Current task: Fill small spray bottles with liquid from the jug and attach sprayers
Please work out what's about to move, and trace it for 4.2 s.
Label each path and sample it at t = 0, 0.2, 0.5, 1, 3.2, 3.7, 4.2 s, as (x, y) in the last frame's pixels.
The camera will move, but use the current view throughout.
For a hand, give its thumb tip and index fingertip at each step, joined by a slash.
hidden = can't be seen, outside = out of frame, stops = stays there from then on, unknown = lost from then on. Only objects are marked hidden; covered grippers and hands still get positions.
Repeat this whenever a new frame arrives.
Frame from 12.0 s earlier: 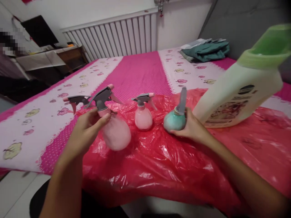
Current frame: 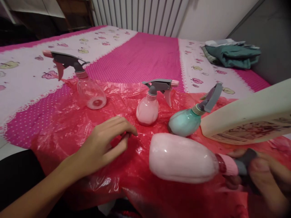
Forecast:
large pink spray bottle with white liquid: hidden (185, 157) (185, 154) (183, 146) (179, 152) (171, 149) (168, 140)
left hand: (125, 134)/(135, 137) (126, 134)/(136, 137) (127, 135)/(137, 138) (131, 139)/(139, 143) (142, 158)/(144, 152) (144, 157)/(140, 151) (139, 151)/(139, 139)

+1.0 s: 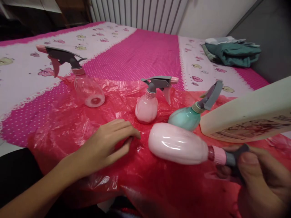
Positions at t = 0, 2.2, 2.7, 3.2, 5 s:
large pink spray bottle with white liquid: (181, 145) (178, 150) (169, 148) (166, 138) (162, 145)
left hand: (129, 138)/(138, 141) (140, 157)/(142, 151) (142, 156)/(138, 149) (137, 150)/(137, 138) unknown
right hand: (233, 156)/(226, 152) (238, 157)/(225, 156) (218, 154)/(216, 154) (206, 152)/(199, 149) (206, 152)/(196, 151)

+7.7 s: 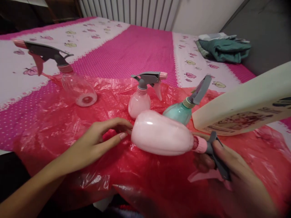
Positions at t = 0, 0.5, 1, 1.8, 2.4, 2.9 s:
large pink spray bottle with white liquid: (164, 134) (165, 133) (164, 144) (161, 143) (164, 150) (163, 153)
left hand: (125, 135)/(132, 130) (125, 132)/(127, 132) (124, 130)/(126, 130) (124, 132)/(126, 132) stops
right hand: (209, 141)/(203, 156) (212, 142)/(200, 146) (210, 144)/(200, 143) (203, 145)/(194, 143) (210, 147)/(204, 149) (208, 147)/(202, 147)

